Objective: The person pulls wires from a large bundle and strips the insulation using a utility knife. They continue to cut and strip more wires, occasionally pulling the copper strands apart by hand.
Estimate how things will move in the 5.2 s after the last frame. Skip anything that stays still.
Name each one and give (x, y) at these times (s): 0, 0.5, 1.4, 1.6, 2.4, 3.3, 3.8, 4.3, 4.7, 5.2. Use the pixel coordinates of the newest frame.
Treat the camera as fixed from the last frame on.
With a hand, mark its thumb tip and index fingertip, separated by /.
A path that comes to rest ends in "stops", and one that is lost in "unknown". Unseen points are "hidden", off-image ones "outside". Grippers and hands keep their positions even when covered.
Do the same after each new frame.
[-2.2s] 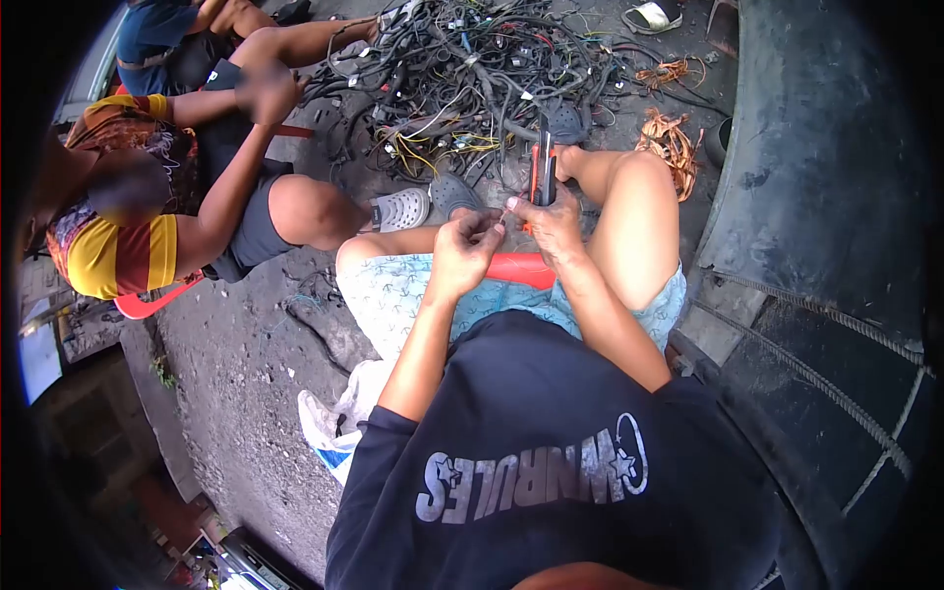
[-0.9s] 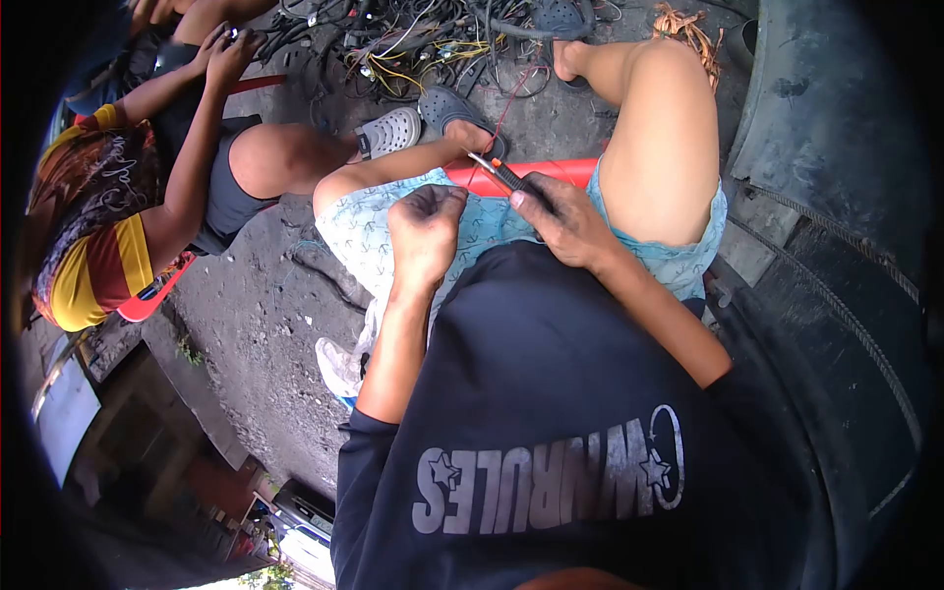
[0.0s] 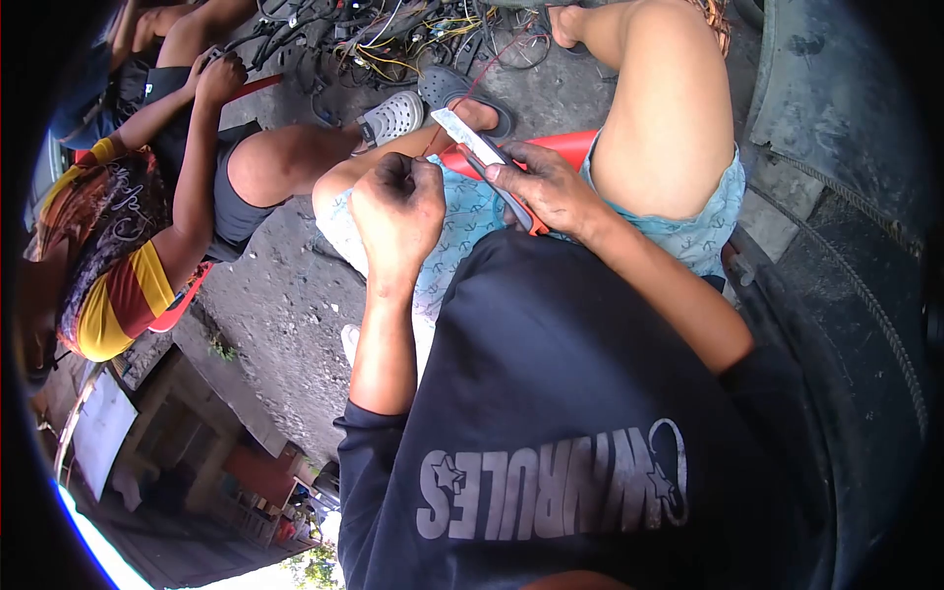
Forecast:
left hand: (422, 161)/(414, 179) (416, 151)/(416, 167) (414, 149)/(421, 167) (415, 148)/(422, 166) (415, 152)/(425, 168) (407, 150)/(417, 166) (414, 152)/(422, 171) (409, 150)/(420, 166) stops
right hand: (490, 167)/(489, 176) (488, 168)/(479, 181) (488, 152)/(475, 155) (486, 153)/(473, 157) (488, 153)/(474, 159) (492, 159)/(478, 161) (486, 157)/(474, 162) (494, 162)/(484, 172) (494, 164)/(490, 179) (485, 149)/(472, 155)

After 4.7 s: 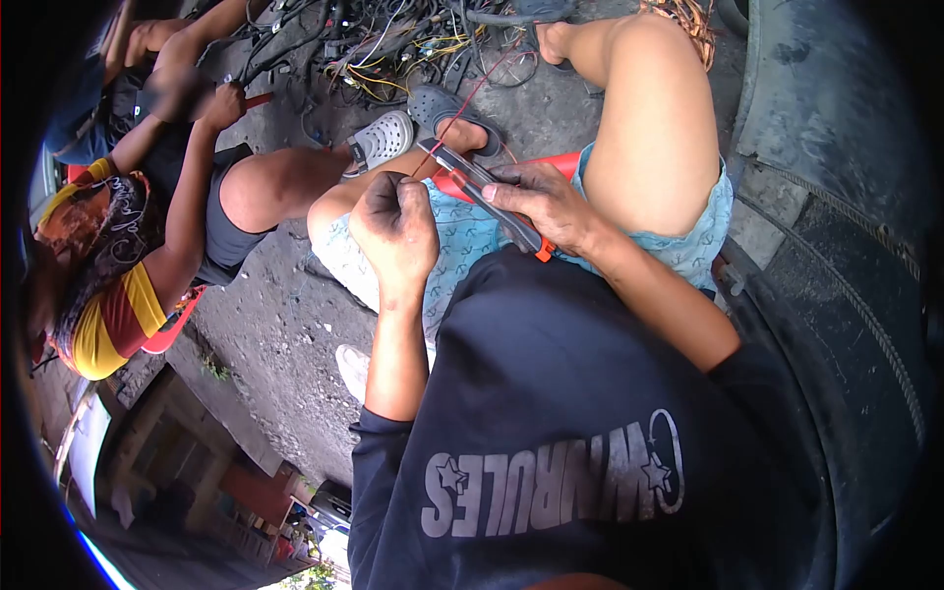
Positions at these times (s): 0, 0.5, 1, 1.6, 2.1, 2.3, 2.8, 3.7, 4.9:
orange and black utility knife: (487, 196) (483, 188) (505, 209) (492, 190) (485, 179) (482, 175) (475, 175) (486, 184) (488, 215)
thin red wire: (463, 108) (450, 108) (462, 118) (447, 114) (439, 94) (430, 98) (441, 79) (432, 115) (453, 130)
left hand: (405, 178)/(418, 195) (408, 178)/(418, 190) (415, 176)/(417, 185) (409, 159)/(415, 173) (410, 166)/(413, 178) (398, 166)/(400, 177) (385, 145)/(379, 157) (380, 199)/(374, 213) (393, 204)/(391, 224)
right hand: (487, 192)/(483, 205) (478, 178)/(464, 182) (498, 196)/(482, 201) (493, 179)/(476, 184) (487, 170)/(467, 168) (482, 169)/(463, 168) (469, 163)/(454, 172) (483, 174)/(473, 181) (482, 200)/(469, 210)

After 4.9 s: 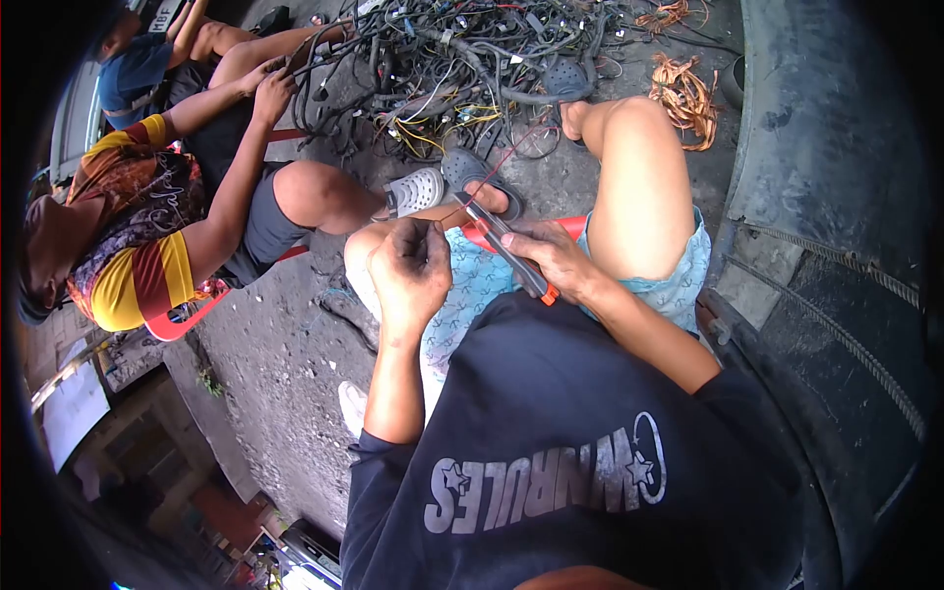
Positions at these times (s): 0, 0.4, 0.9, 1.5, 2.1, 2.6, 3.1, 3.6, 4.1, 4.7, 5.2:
orange and black utility knife: (507, 248) (513, 249) (503, 253) (500, 250) (497, 246) (512, 221) (523, 206) (520, 197) (519, 193) (526, 180) (521, 195)
thin red wire: (490, 174) (488, 172) (486, 174) (481, 172) (481, 173) (481, 173) (487, 206) (488, 210) (485, 216) (477, 224) (473, 203)
left hand: (436, 224)/(432, 240) (435, 224)/(430, 237) (434, 221)/(428, 241) (432, 221)/(428, 239) (432, 221)/(428, 237) (431, 224)/(428, 241) (463, 238)/(461, 244) (468, 253)/(462, 257) (460, 242)/(458, 250) (451, 237)/(450, 241) (465, 196)/(478, 205)
right hand: (505, 233)/(493, 244) (511, 236)/(500, 248) (502, 245)/(497, 253) (499, 240)/(488, 246) (497, 239)/(485, 242) (509, 222)/(493, 221) (501, 204)/(495, 207) (493, 210)/(494, 203) (494, 220)/(492, 204) (512, 216)/(516, 198) (505, 223)/(509, 210)

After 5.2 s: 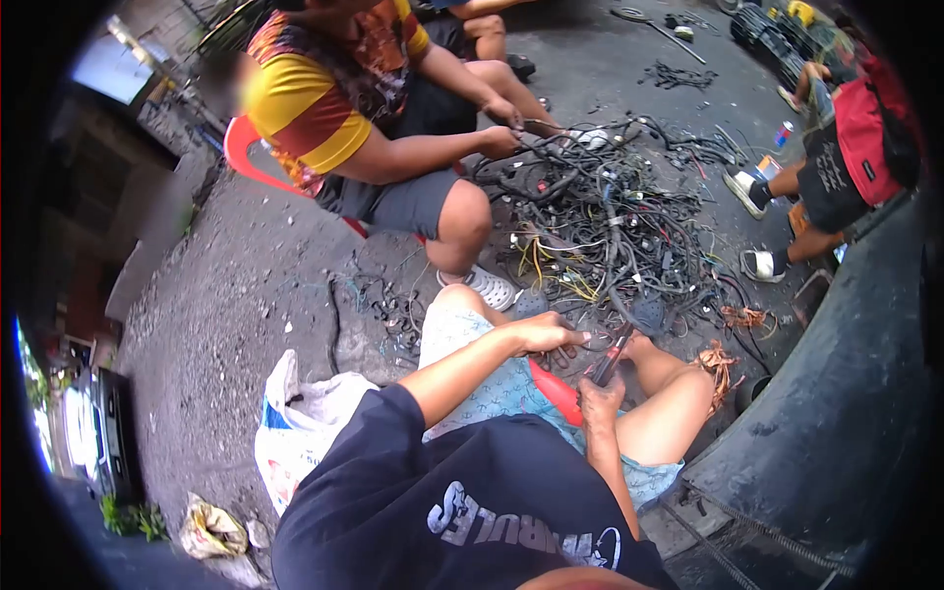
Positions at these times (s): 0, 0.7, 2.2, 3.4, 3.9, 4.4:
orange and black utility knife: (606, 367) (615, 355) (794, 286) (671, 332) (615, 336) (571, 341)
thin red wire: (584, 350) (579, 361) (699, 302) (583, 330) (580, 300) (567, 311)
left hand: (591, 343)/(579, 352) (575, 358)/(583, 354) (620, 318)/(634, 318) (560, 305)/(559, 313) (558, 292)/(564, 298) (555, 309)/(558, 318)
right hand: (583, 375)/(592, 370) (580, 371)/(592, 366) (783, 264)/(780, 263) (638, 340)/(650, 339) (584, 344)/(595, 346) (557, 360)/(570, 350)

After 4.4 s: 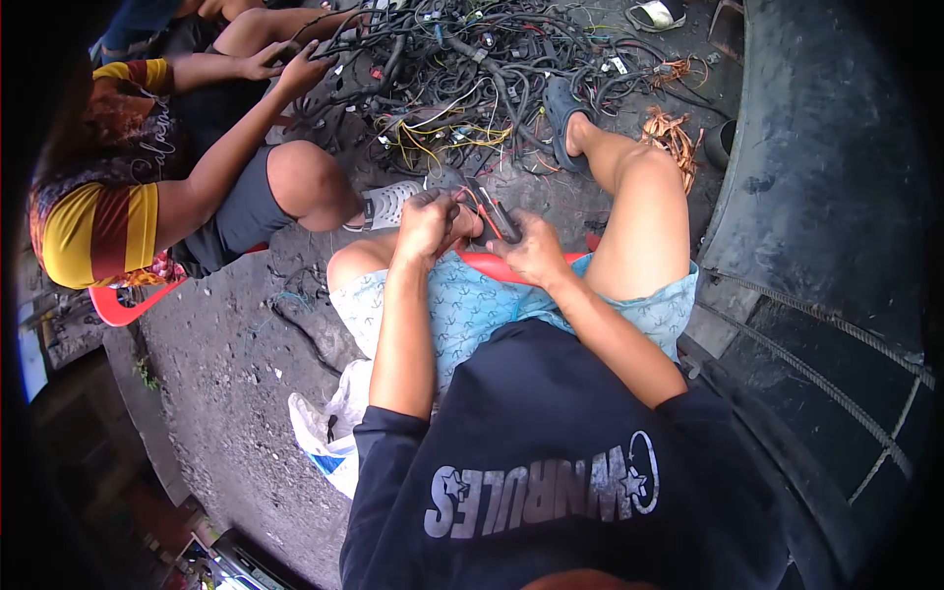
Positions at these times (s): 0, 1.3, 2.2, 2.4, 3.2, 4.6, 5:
orange and black utility knife: (496, 215) (491, 199) (526, 184) (504, 193) (492, 178) (488, 200) (512, 191)
thin red wire: (466, 189) (493, 167) (513, 158) (497, 155) (470, 140) (484, 160) (499, 156)
left hand: (452, 197)/(462, 203) (452, 186)/(458, 186) (469, 180)/(470, 185) (453, 176)/(459, 182) (436, 154)/(441, 158) (448, 177)/(455, 184) (460, 178)/(463, 180)
right hand: (494, 247)/(501, 224) (488, 208)/(493, 208) (515, 186)/(517, 193) (504, 197)/(506, 193) (496, 192)/(484, 183) (490, 210)/(487, 200) (513, 189)/(506, 190)

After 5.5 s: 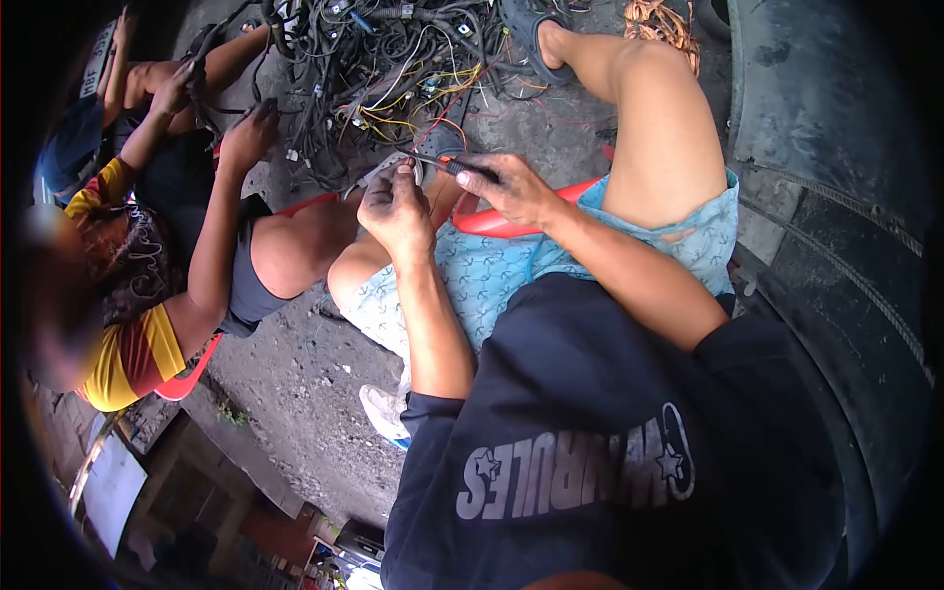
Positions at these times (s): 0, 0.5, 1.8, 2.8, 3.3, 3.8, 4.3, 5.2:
orange and black utility knife: (457, 168) (478, 143) (450, 167) (458, 163) (487, 143) (470, 114) (462, 137) (495, 151)
thin red wire: (437, 125) (445, 117) (441, 109) (440, 120) (444, 115) (448, 148) (454, 167) (475, 174)
left hand: (402, 167)/(409, 164) (406, 167)/(414, 165) (397, 166)/(404, 160) (407, 167)/(410, 161) (404, 167)/(408, 165) (432, 176)/(434, 162) (424, 167)/(401, 178) (459, 166)/(488, 165)
right hand: (460, 179)/(454, 167) (477, 148)/(475, 146) (456, 180)/(451, 169) (464, 175)/(465, 168) (486, 150)/(493, 151) (443, 157)/(452, 146) (474, 166)/(468, 144) (485, 195)/(476, 159)

